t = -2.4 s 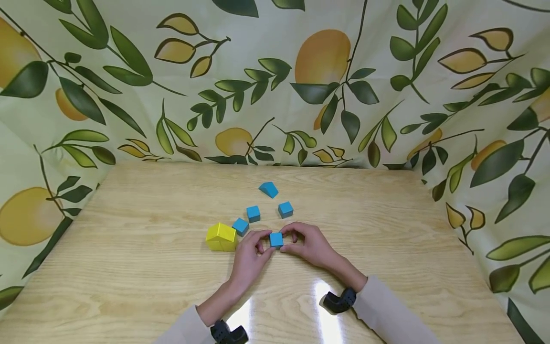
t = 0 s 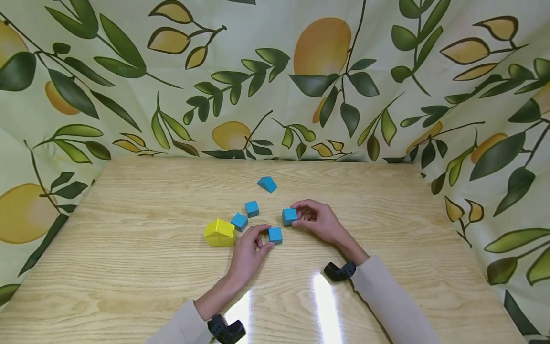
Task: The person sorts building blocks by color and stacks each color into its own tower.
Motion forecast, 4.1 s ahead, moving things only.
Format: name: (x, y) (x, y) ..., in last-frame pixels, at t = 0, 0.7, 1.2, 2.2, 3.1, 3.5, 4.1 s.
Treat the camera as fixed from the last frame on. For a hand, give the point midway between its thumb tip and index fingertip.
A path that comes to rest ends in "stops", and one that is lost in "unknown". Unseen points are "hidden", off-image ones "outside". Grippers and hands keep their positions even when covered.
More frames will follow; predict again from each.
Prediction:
blue cube block: (290, 217) (289, 230) stops
right hand: (295, 217) (295, 232) (293, 235) (293, 235) (258, 208) (242, 217) (240, 221)

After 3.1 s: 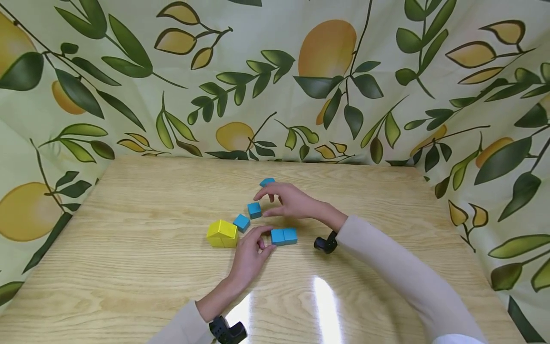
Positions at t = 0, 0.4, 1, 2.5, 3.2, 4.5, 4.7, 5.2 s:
blue cube block: (242, 223) (242, 223) (241, 222) (271, 210) (280, 231) stops
right hand: (261, 209) (245, 218) (242, 222) (277, 210) (285, 232) (283, 234) (284, 233) (296, 233)

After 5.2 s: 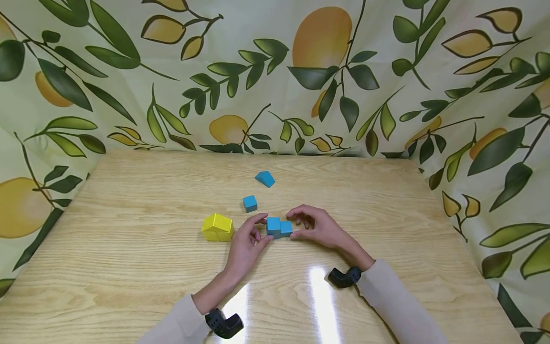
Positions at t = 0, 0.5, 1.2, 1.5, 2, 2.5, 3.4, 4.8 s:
right hand: (291, 227) (290, 229) (290, 230) (290, 229) (289, 228) (284, 226) (284, 212) (253, 204)

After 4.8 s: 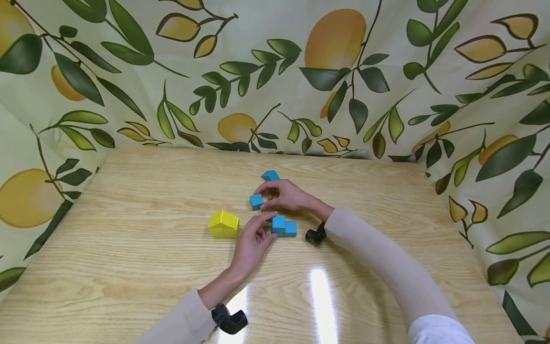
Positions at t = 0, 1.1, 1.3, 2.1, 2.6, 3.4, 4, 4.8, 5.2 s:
blue cube block: (256, 202) (297, 208) (298, 216) (294, 222) stops
right hand: (260, 202) (300, 208) (301, 216) (297, 224) (297, 224) (304, 199) (287, 185) (279, 178) (274, 177)

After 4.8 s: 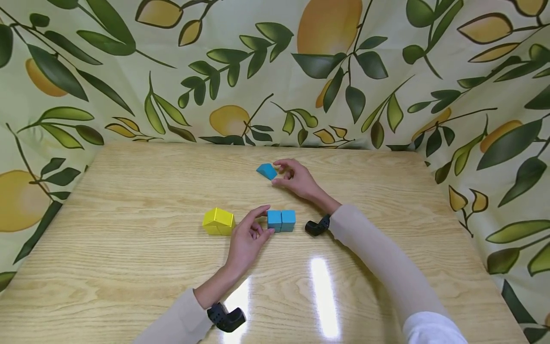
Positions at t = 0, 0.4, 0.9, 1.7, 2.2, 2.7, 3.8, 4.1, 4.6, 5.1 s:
blue triangular block: (267, 171) (268, 172) (270, 172) (274, 177) (284, 182) (286, 196) (284, 215) stops
right hand: (275, 172) (269, 171) (273, 172) (280, 176) (290, 182) (294, 197) (291, 217) stops

